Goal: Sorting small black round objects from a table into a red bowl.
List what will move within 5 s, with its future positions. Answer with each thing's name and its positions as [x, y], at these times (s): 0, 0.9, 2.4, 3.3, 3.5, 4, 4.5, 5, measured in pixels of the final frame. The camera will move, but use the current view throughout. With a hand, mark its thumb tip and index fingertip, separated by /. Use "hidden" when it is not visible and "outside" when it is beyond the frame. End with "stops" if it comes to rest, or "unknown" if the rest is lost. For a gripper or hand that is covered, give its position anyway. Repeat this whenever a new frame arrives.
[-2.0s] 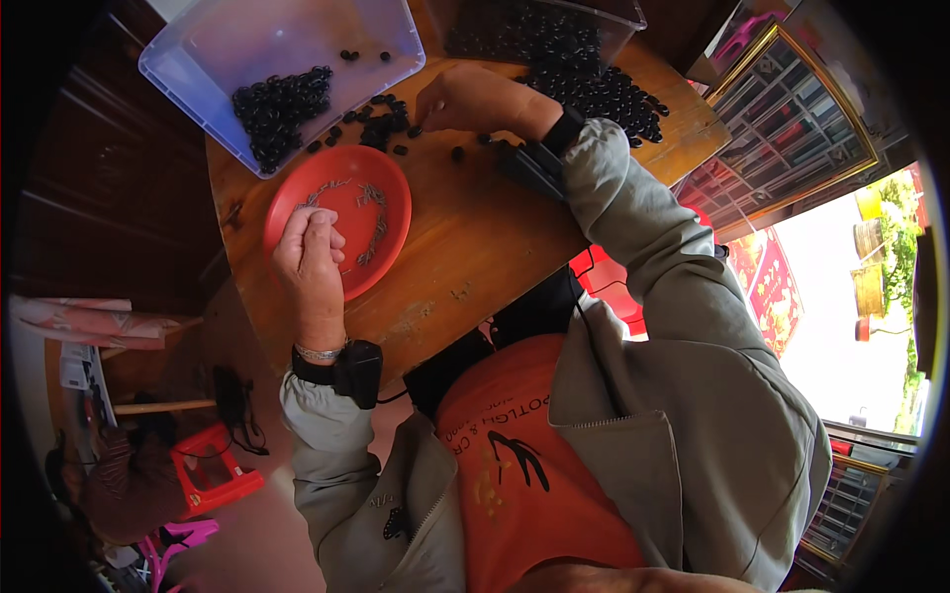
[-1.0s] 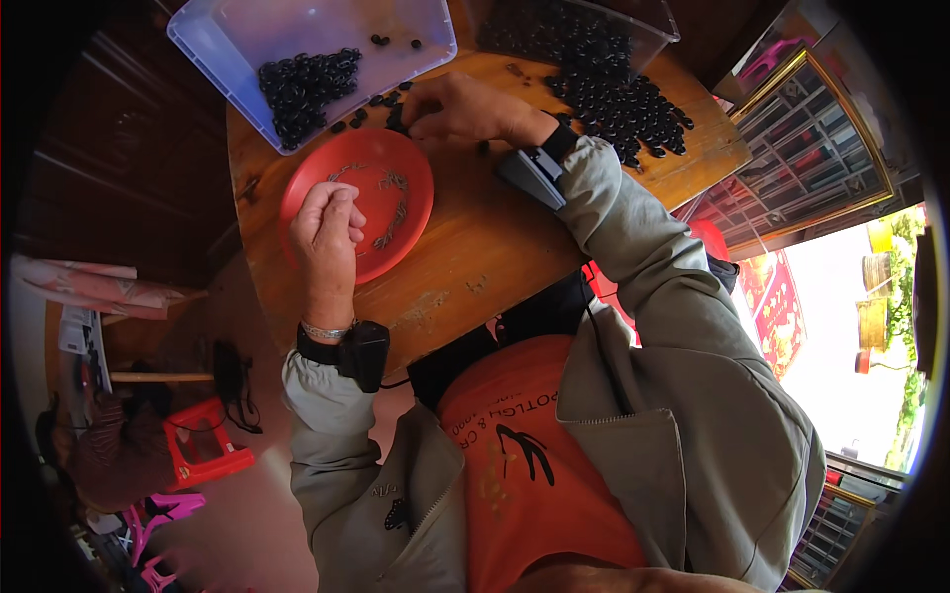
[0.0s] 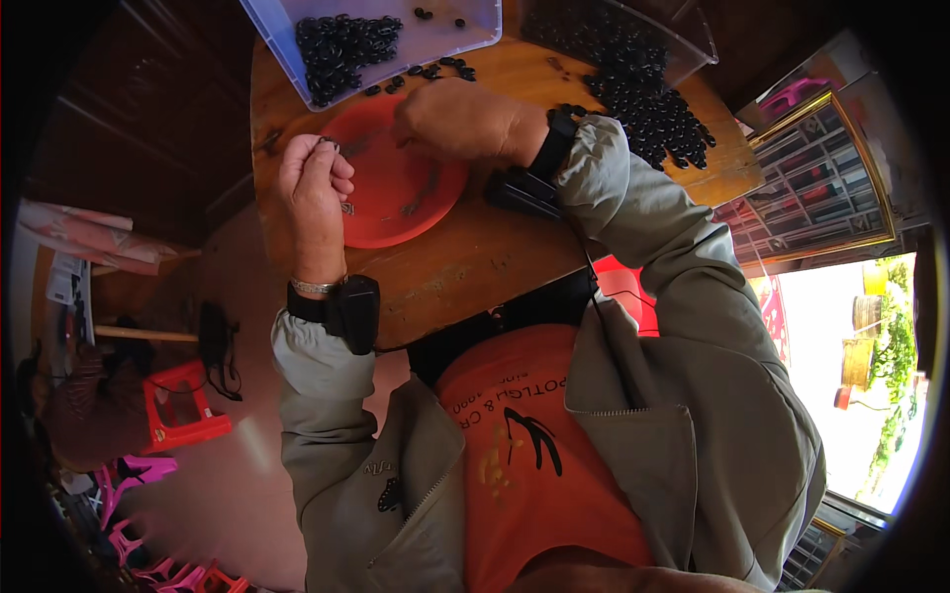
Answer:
small black plastic insert: [328, 142] [307, 141] [372, 152] [372, 160] [375, 159] [382, 159] [381, 166] [370, 160]
left hand: [326, 142]/[338, 149] [313, 140]/[323, 145] [373, 155]/[378, 160] [373, 159]/[382, 169] [372, 158]/[379, 168] [379, 159]/[386, 169] [381, 165]/[388, 174] [368, 160]/[376, 173]
right hand: [411, 143]/[403, 136] [398, 157]/[398, 150] [390, 138]/[388, 146] [389, 155]/[392, 152] [394, 139]/[401, 135] [400, 153]/[395, 145] [399, 158]/[403, 150] [481, 90]/[474, 82]

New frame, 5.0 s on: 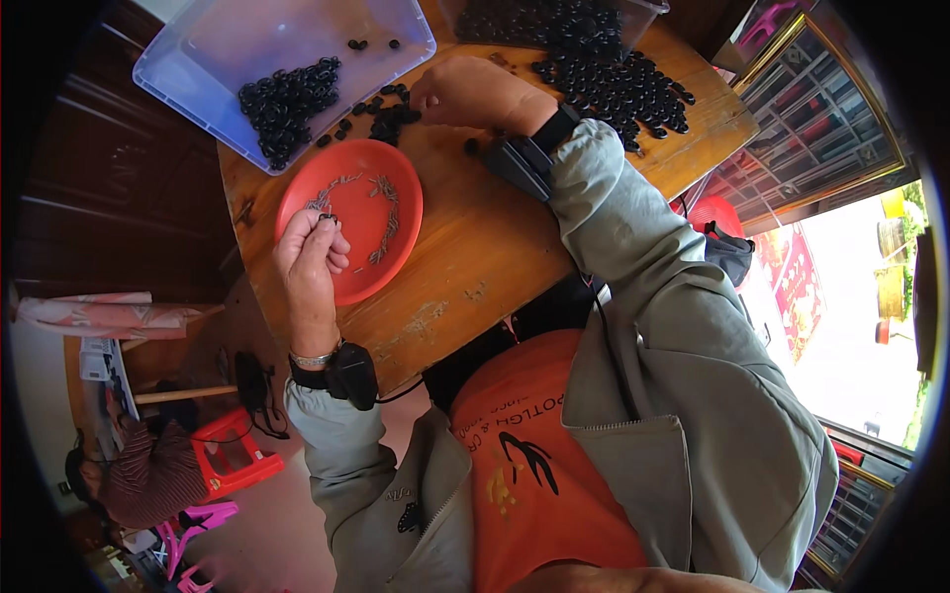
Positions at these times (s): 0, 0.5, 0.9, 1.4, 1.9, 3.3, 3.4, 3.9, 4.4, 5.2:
black oval plastic shell: hidden hidden [354, 173] [348, 182] [338, 193] [332, 195] [332, 196] [332, 206] stops
right hand: [426, 111]/[419, 103] [413, 115]/[410, 113] [365, 167]/[350, 168] [363, 177]/[336, 173] [347, 183]/[340, 184] [344, 191]/[339, 190] [344, 192]/[339, 191] [346, 202]/[338, 198] [347, 201]/[340, 199] [343, 223]/[339, 206]

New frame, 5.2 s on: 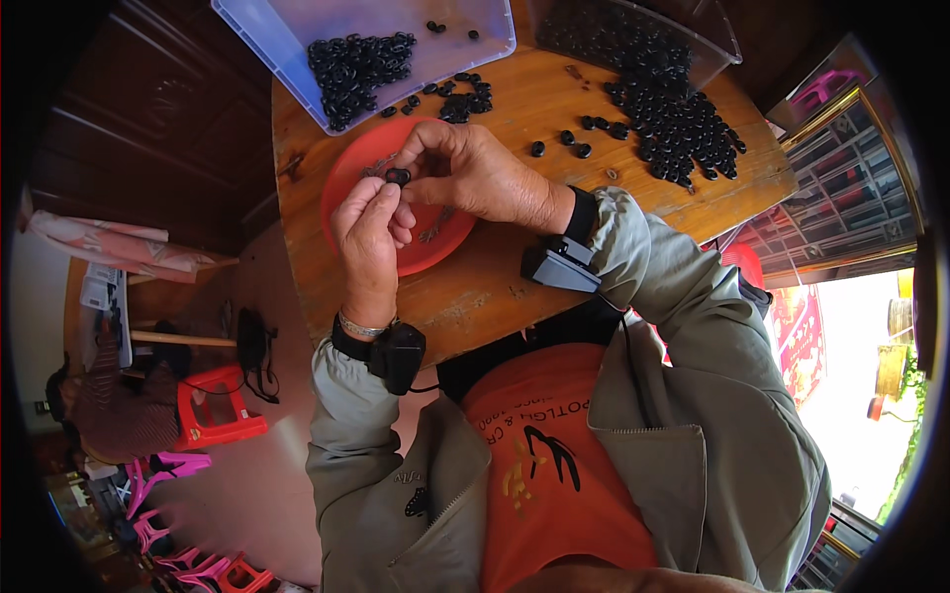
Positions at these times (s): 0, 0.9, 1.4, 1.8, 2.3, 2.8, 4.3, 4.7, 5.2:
left hand: [389, 185]/[401, 199] [390, 183]/[410, 198] [382, 182]/[406, 188] [383, 183]/[405, 195] [387, 183]/[405, 190] [388, 180]/[404, 186] [414, 190]/[422, 207] [399, 184]/[412, 197] [383, 176]/[414, 185]
right hand: [403, 195]/[403, 177] [417, 199]/[395, 173] [412, 205]/[401, 184] [413, 208]/[402, 185] outside [531, 86]/[523, 78] [493, 124]/[492, 117] [485, 105]/[482, 102] [413, 181]/[404, 179]

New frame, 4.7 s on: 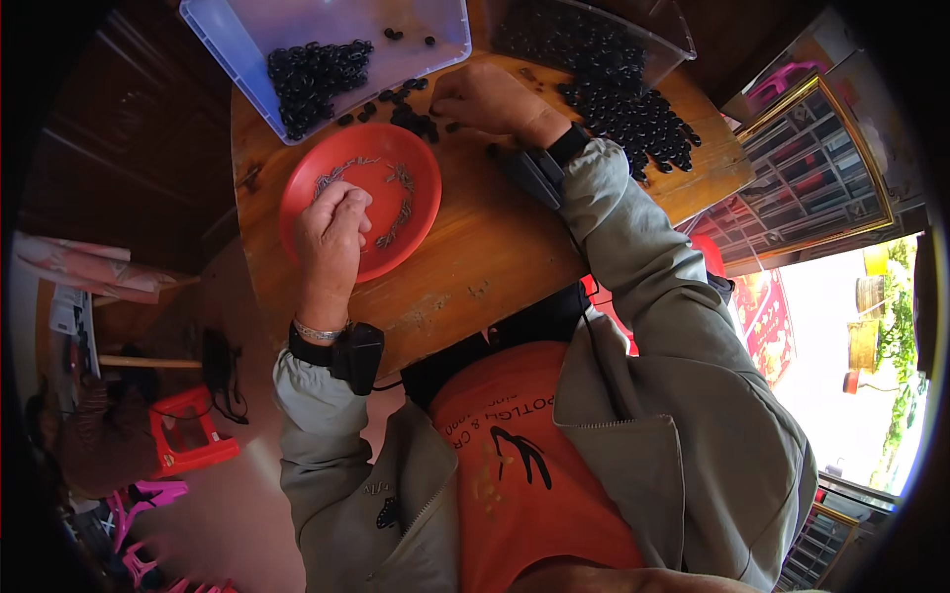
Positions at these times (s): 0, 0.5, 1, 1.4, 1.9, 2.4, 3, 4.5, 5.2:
small black plastic insert: hidden [355, 188] [334, 182] [284, 180] [278, 180] [272, 180] [276, 179] [331, 182] [333, 184]
left hand: [356, 190]/[369, 203] [340, 183]/[371, 191] [326, 184]/[344, 187] [285, 182]/[297, 187] [278, 180]/[289, 183] [271, 183]/[282, 185] [275, 183]/[286, 186] [330, 186]/[340, 194] [335, 187]/[341, 197]
right hand: [440, 110]/[438, 106] [369, 186]/[361, 184] [350, 186]/[333, 177] [365, 243]/[362, 238] [363, 252]/[369, 249] [361, 220]/[346, 223] [362, 235]/[366, 233] [343, 174]/[343, 183] [343, 173]/[345, 179]

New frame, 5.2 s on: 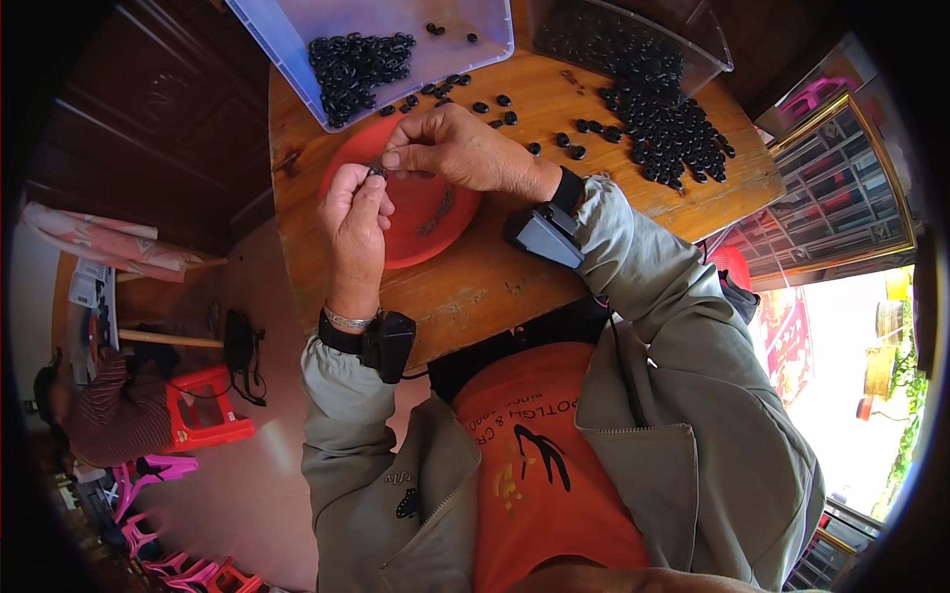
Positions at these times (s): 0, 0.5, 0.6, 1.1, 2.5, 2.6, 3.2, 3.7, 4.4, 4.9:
tiny metal spring: [380, 166] [379, 166] [379, 167] [378, 167] hidden hidden [360, 161] hidden hidden [378, 172]
left hand: [378, 176]/[384, 186] [379, 177]/[387, 186] [378, 176]/[386, 185] [377, 177]/[386, 187] [379, 180]/[385, 192] [381, 183]/[389, 192] [356, 170]/[366, 179] [360, 177]/[371, 187] [361, 179]/[371, 188] [371, 182]/[381, 193]
right hand: [387, 162]/[388, 168] [389, 161]/[394, 162] [389, 160]/[395, 162] [389, 163]/[396, 163] [388, 169]/[397, 165] [388, 171]/[398, 167] [452, 112]/[456, 117] [545, 150]/[535, 140] [504, 129]/[490, 120] [409, 142]/[390, 138]

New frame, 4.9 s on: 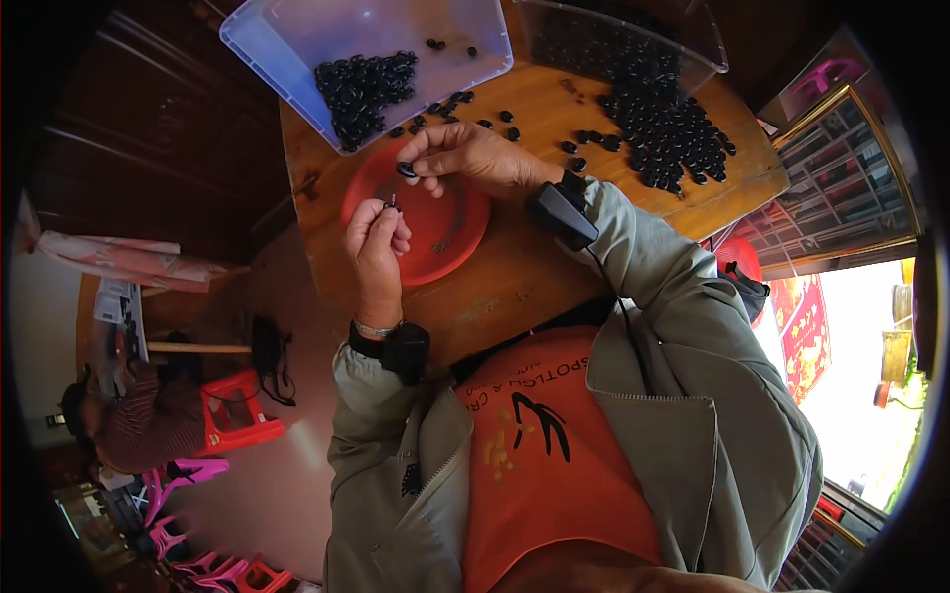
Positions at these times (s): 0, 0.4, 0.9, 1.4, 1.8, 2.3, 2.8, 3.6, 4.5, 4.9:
black oval plastic shell: [407, 169] [406, 184] [409, 188] [406, 193] [405, 194] [402, 204] [403, 203] [401, 203] [417, 216] [416, 191]
left hand: [388, 207]/[398, 216] [394, 212]/[403, 223] [402, 210]/[407, 222] [404, 211]/[408, 220] [402, 211]/[407, 222] [402, 212]/[407, 221] [398, 209]/[407, 226] [395, 208]/[408, 228] [404, 210]/[421, 228] [397, 208]/[413, 218]
right hand: [420, 169]/[402, 164] [418, 179]/[401, 176] [421, 191]/[410, 186] [419, 197]/[408, 188] [418, 198]/[408, 190] [415, 206]/[407, 198] [414, 225]/[402, 202] [419, 212]/[402, 195] [425, 231]/[418, 215] [428, 200]/[419, 184]

